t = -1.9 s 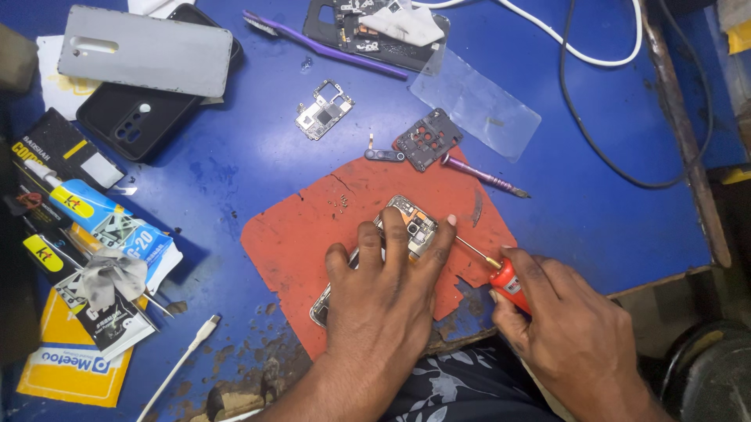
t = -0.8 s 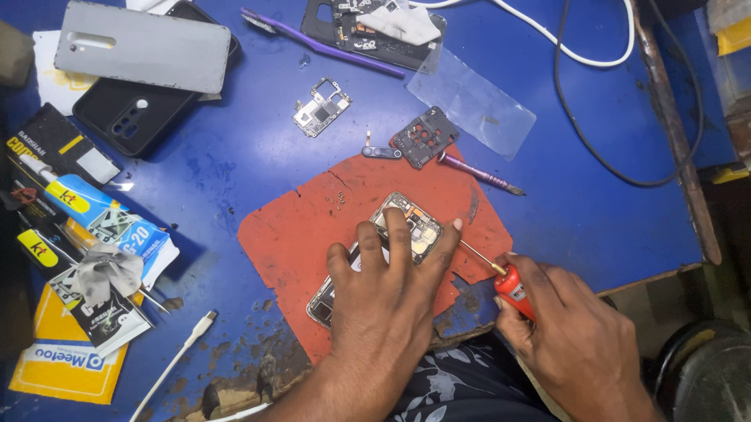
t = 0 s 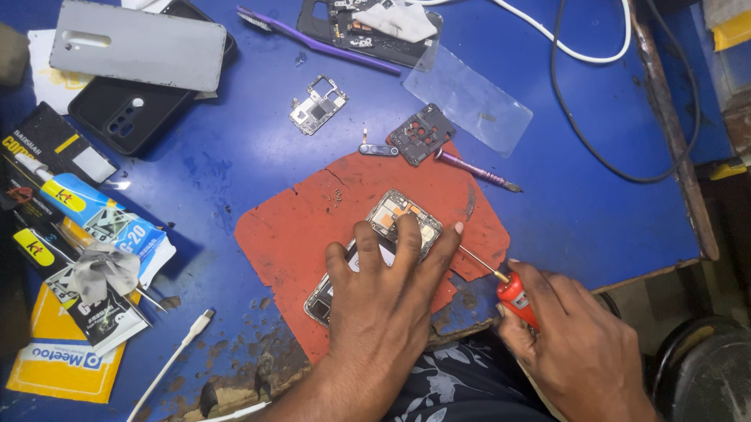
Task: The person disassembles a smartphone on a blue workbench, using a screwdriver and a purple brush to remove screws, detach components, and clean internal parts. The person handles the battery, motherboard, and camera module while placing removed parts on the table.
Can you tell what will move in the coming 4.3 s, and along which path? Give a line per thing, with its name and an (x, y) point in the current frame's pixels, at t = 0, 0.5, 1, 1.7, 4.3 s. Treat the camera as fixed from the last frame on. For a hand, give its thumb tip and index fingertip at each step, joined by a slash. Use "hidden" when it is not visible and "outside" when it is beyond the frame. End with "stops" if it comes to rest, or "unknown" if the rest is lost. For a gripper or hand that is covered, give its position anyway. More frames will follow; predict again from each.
opened smartphone with exposed battery: (371, 260) (373, 259) (389, 265) (379, 275) hidden
red electric glue remover tool: (535, 319) (545, 319) (520, 381) (507, 383) hidden
left hand: (416, 294)/(452, 227) (412, 282)/(455, 219) (410, 335)/(402, 321) (276, 294)/(292, 294) (478, 206)/(483, 182)
right hand: (500, 320)/(521, 263) (506, 316)/(523, 263) (489, 399)/(465, 345) (488, 393)/(464, 354) (656, 341)/(623, 286)

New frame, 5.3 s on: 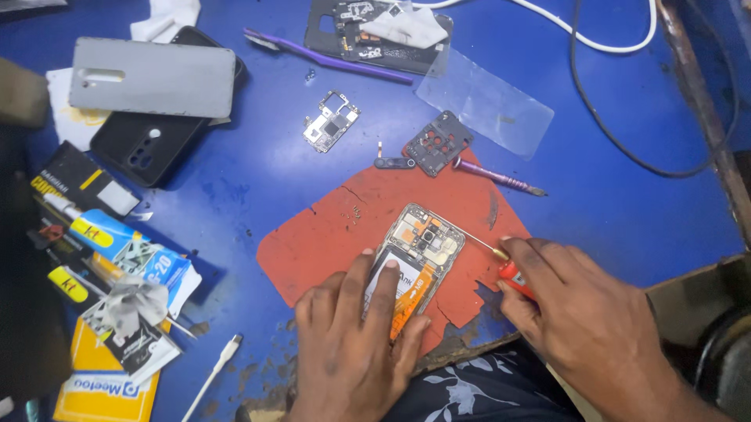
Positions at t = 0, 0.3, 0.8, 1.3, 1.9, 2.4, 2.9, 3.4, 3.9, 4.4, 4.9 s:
opened smartphone with exposed battery: (406, 279) (408, 289) (414, 292) (412, 292) (413, 291) (414, 293) (372, 293) (346, 295) (351, 291) (347, 294) (341, 298)
red electric glue remover tool: (540, 299) (545, 302) (551, 305) (551, 311) (551, 307) (547, 304) (570, 270) (562, 203) (541, 207) (512, 214) (523, 207)
left hand: (419, 322)/(388, 265) (427, 335)/(388, 280) (430, 337)/(398, 279) (432, 339)/(401, 274) (438, 341)/(402, 281) (440, 348)/(405, 287) (385, 345)/(369, 282) (346, 338)/(305, 283) stops
right hand: (507, 293)/(514, 242) (509, 302)/(516, 245) (512, 307)/(522, 250) (514, 313)/(521, 254) (512, 309)/(522, 249) (508, 303)/(517, 243) (536, 281)/(520, 223) (546, 225)/(501, 182) (525, 229)/(471, 184) (506, 237)/(447, 192) (513, 229)/(467, 185)

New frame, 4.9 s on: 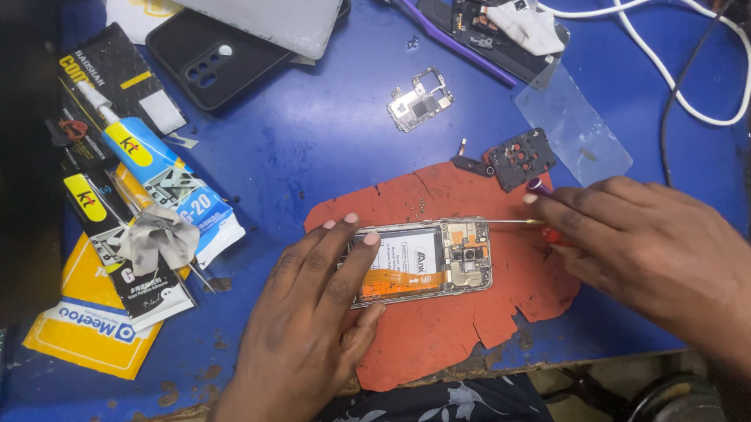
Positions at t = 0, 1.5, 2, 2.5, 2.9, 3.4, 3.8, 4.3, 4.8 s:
opened smartphone with exposed battery: (410, 263) (397, 269) (397, 272) (396, 270) (384, 275) (373, 275) (381, 270) (422, 255) (455, 265)
red electric glue remover tool: (587, 238) (495, 235) (498, 236) (489, 212) (446, 53) (382, 92) (563, 145) (681, 264) (664, 234)
left hand: (377, 312)/(369, 236) (373, 316)/(337, 228) (370, 318)/(332, 226) (369, 320)/(328, 224) (354, 319)/(306, 225) (348, 315)/(284, 224) (353, 312)/(299, 225) (390, 303)/(360, 226) (416, 322)/(397, 249)
right hand: (566, 255)/(538, 201) (462, 262)/(434, 212) (467, 263)/(440, 213) (458, 243)/(422, 192) (424, 154)/(352, 132) (394, 214)/(329, 200) (535, 172)/(487, 116) (661, 248)/(703, 211) (657, 226)/(699, 209)

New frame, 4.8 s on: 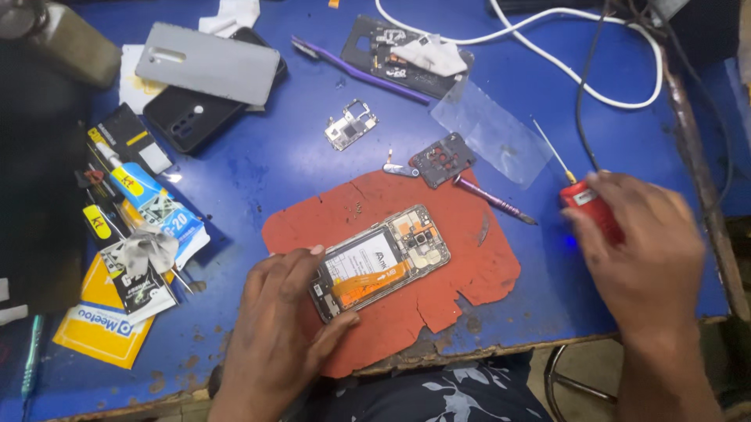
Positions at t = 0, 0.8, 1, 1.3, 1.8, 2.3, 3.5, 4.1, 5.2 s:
purple precision screwdriver: (494, 200) (491, 208) (522, 201) (548, 245) (503, 306) (498, 313) (487, 294) (489, 294) (486, 301)
left hand: (354, 319)/(315, 252) (372, 270)/(378, 252) (364, 280)/(374, 263) (359, 282)/(366, 263) (359, 290)/(359, 268) (361, 317)/(354, 282) (353, 306)/(353, 281) (353, 300)/(354, 278) (349, 290)/(351, 277)
right hand: (571, 214)/(601, 193) (503, 223)/(496, 192) (521, 215)/(520, 177) (537, 260)/(533, 249) (471, 309)/(450, 274) (461, 321)/(444, 277) (470, 291)/(435, 271) (477, 292)/(427, 267) (476, 303)/(437, 276)

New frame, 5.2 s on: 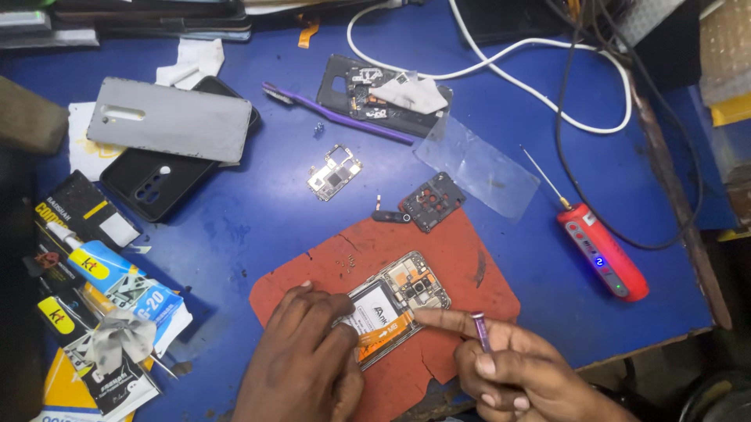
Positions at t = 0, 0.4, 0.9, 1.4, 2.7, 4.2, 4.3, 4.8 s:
opened smartphone with exposed battery: (380, 313) (382, 313) (384, 302) (383, 309) (348, 333) (413, 323) (417, 323) (423, 316)
purple precision screwdriver: (485, 341) (485, 340) (481, 394) (530, 351) (562, 346) (397, 379) (391, 389) (381, 386)
left hand: (346, 355)/(348, 343) (351, 357)/(354, 338) (376, 379)/(385, 352) (348, 363)/(368, 314) (324, 404)/(263, 322) (375, 381)/(341, 296) (376, 381)/(342, 297) (378, 371)/(345, 293)
right hand: (480, 358)/(434, 321) (487, 358)/(425, 324) outside/(422, 379) (494, 375)/(471, 344) (588, 305)/(551, 334) (402, 393)/(399, 387) (391, 421)/(384, 417) (399, 394)/(370, 410)

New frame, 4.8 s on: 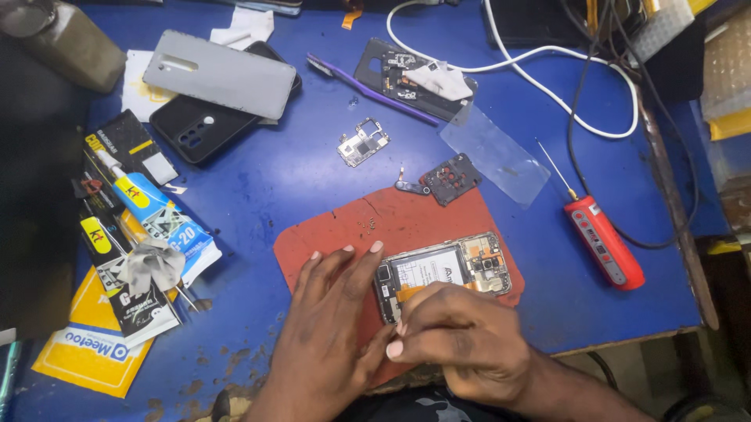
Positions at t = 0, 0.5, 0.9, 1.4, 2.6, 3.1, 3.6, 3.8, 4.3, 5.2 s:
purple precision screwdriver: (401, 333) (395, 350) (405, 317) (415, 311) (418, 304) (395, 338) (399, 329) (403, 326) (399, 325) (412, 312)
left hand: (393, 332)/(375, 248) (393, 336)/(375, 253) (393, 330)/(378, 253) (396, 327)/(376, 248) (380, 326)/(375, 315) (381, 329)/(375, 315) (379, 328)/(375, 314) (378, 329)/(377, 312) (381, 320)/(371, 313) (383, 326)/(373, 312)
right hand: (415, 347)/(394, 346) (407, 359)/(386, 369) (434, 334)/(410, 327) (434, 324)/(414, 324) (442, 308)/(427, 292) (417, 359)/(394, 353) (400, 358)/(381, 349) (412, 348)/(385, 349) (427, 326)/(398, 323) (435, 321)/(416, 308)

